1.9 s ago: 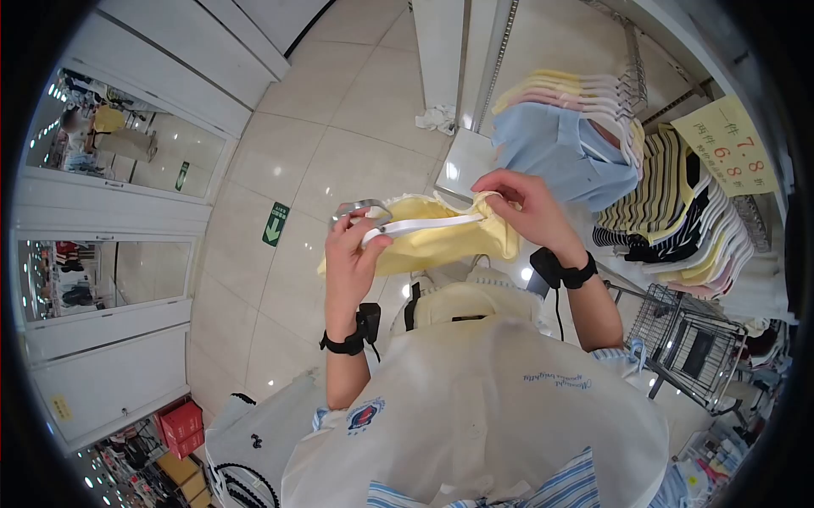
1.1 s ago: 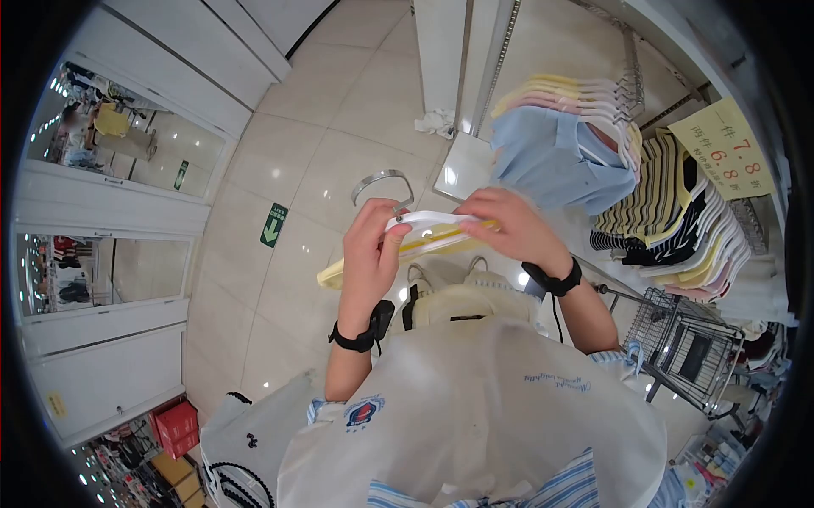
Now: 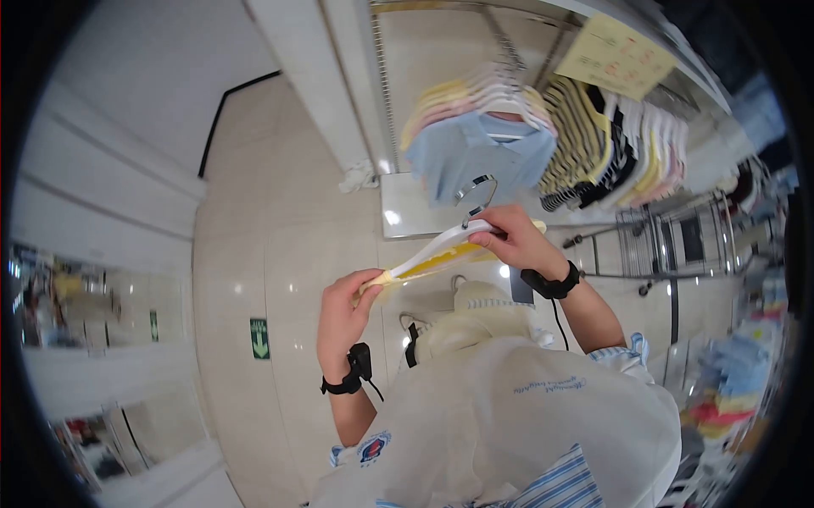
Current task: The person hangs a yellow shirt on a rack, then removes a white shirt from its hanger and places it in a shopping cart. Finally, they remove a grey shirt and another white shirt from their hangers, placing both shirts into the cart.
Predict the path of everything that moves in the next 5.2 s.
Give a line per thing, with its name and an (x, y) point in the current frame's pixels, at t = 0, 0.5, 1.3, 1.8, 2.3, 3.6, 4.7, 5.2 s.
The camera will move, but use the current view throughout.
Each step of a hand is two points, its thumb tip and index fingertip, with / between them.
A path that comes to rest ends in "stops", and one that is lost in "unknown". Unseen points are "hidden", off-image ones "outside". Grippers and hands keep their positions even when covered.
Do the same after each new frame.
yellow shirt on white hanger: (455, 254) (564, 241) (576, 144) (521, 87) (503, 90) (479, 104) (564, 104) (564, 104)
left hand: (379, 286)/(378, 271) (422, 252)/(420, 230) (509, 190)/(495, 179) (465, 202)/(450, 194) (393, 158)/(385, 152) (364, 155)/(359, 151) (438, 285)/(425, 285) (562, 240)/(557, 241)
right hand: (469, 239)/(467, 226) (605, 209)/(607, 206) (593, 117)/(594, 111) (537, 77)/(536, 72) (542, 75)/(541, 72) (524, 75)/(522, 64) (569, 313)/(568, 316) (574, 361)/(568, 362)

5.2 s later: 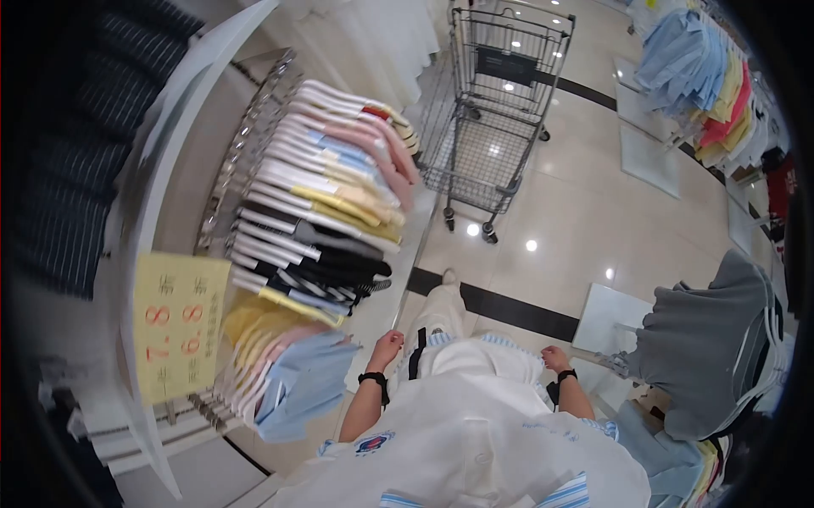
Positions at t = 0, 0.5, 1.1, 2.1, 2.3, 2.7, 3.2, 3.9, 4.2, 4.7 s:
metal shopping cart: (493, 114) (493, 114) (493, 114) (493, 114) (493, 114) (484, 114) (483, 106) (484, 102) (481, 105) (473, 106)
left hand: (402, 337)/(402, 336) (418, 257)/(419, 262) (489, 291)/(491, 296) (579, 327)/(578, 328) (551, 338)/(552, 338) (497, 383)/(498, 382) (498, 381)/(490, 377) (425, 368)/(428, 368) (429, 362)/(428, 360) (435, 359)/(434, 359)
right hand: (541, 351)/(540, 352) (569, 273)/(566, 275) (585, 160)/(584, 164) (559, 155)/(559, 159) (556, 162)/(556, 165) (509, 183)/(502, 173) (496, 196)/(498, 181) (481, 191)/(487, 184) stops

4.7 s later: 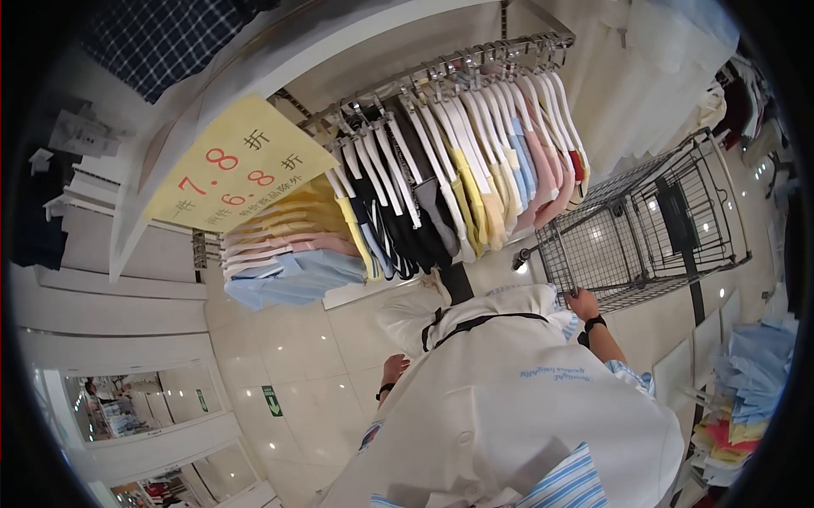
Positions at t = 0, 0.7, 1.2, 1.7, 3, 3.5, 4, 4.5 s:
left hand: (406, 356)/(406, 353) (409, 365)/(409, 363) (417, 404)/(416, 405) (373, 389)/(376, 388) (390, 361)/(394, 364) (391, 349)/(392, 351) (384, 366)/(385, 366) (374, 379)/(377, 376)

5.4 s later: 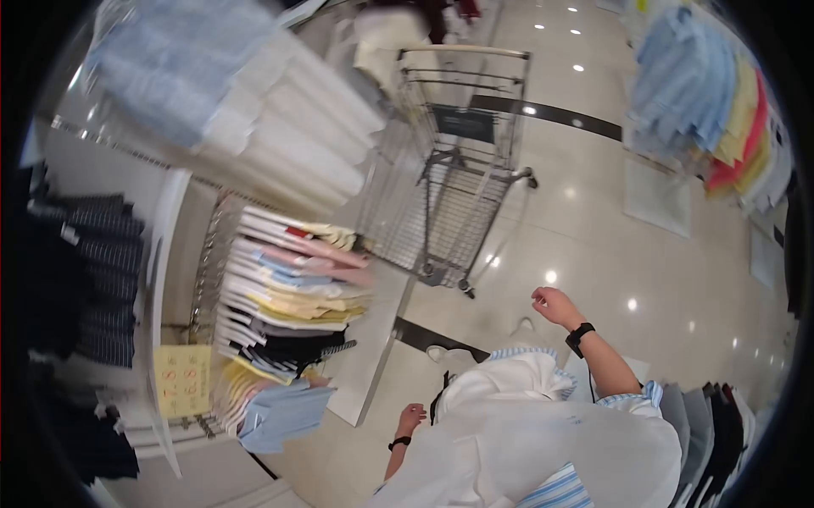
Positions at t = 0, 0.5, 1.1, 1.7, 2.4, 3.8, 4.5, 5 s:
left hand: (421, 405)/(423, 406) (441, 349)/(441, 351) (452, 309)/(457, 312) (518, 283)/(520, 283) (449, 225)/(451, 224) (475, 266)/(478, 268) (549, 280)/(551, 277) (589, 266)/(591, 268)
right hand: (535, 305)/(536, 298) (567, 267)/(565, 263) (481, 88)/(479, 86) outside/(303, 0) outside (412, 19)/(409, 22) (433, 26)/(429, 30) (487, 40)/(484, 43)

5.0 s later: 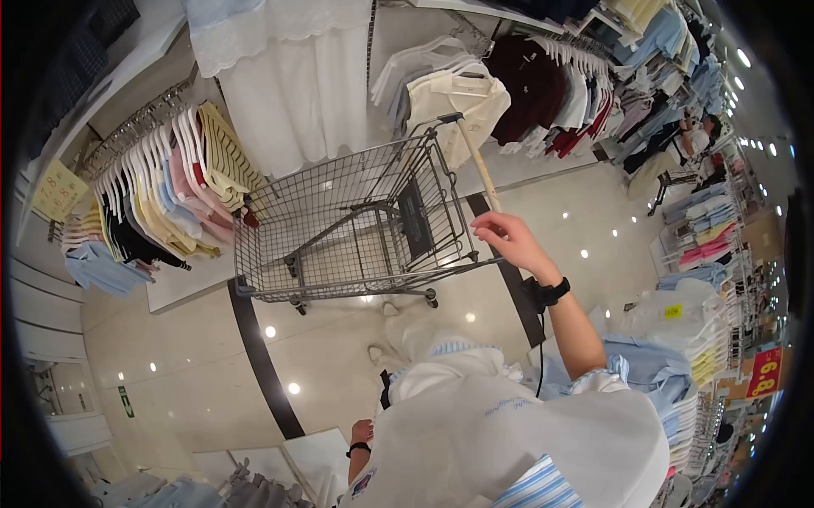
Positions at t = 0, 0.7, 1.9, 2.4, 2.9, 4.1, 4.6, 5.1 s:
metal shopping cart: (356, 222) (356, 222) (356, 222) (356, 222) (356, 222) (393, 266) (381, 309) (368, 338)
left hand: (371, 418)/(372, 419) (371, 398)/(371, 399) (437, 354)/(438, 355) (458, 357)/(459, 358) (501, 325)/(497, 328) (527, 301)/(535, 311) (542, 288)/(538, 292) (529, 305)/(527, 312)
right hand: (480, 230)/(476, 227) (548, 241)/(543, 237) (549, 170)/(544, 164) (511, 140)/(504, 134) (493, 121)/(484, 110) (517, 174)/(503, 160) (545, 225)/(531, 224) (551, 201)/(536, 198)

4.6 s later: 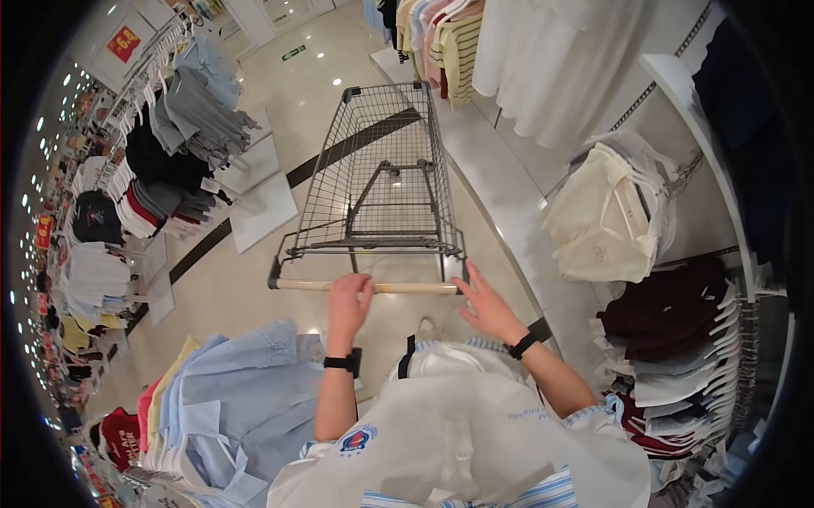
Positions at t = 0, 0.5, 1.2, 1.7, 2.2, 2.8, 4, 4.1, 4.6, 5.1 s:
metal shopping cart: (379, 184) (349, 187) (382, 177) (389, 173) (395, 169) (396, 163) (391, 154) (383, 152) (392, 124) (392, 124)
left hand: (369, 282)/(367, 282) (360, 284)/(355, 288) (364, 260)/(358, 259) (361, 259)/(355, 260) (358, 255)/(348, 250) (359, 253)/(352, 250) (360, 244)/(353, 241) (361, 241)/(355, 239) (380, 168)/(371, 168) (532, 132)/(534, 125)
right hand: (463, 309)/(457, 280) (505, 330)/(503, 301) (646, 244)/(660, 228) (651, 232)/(669, 222) (645, 213)/(662, 204) (644, 211)/(658, 202) (643, 212)/(656, 207) stops

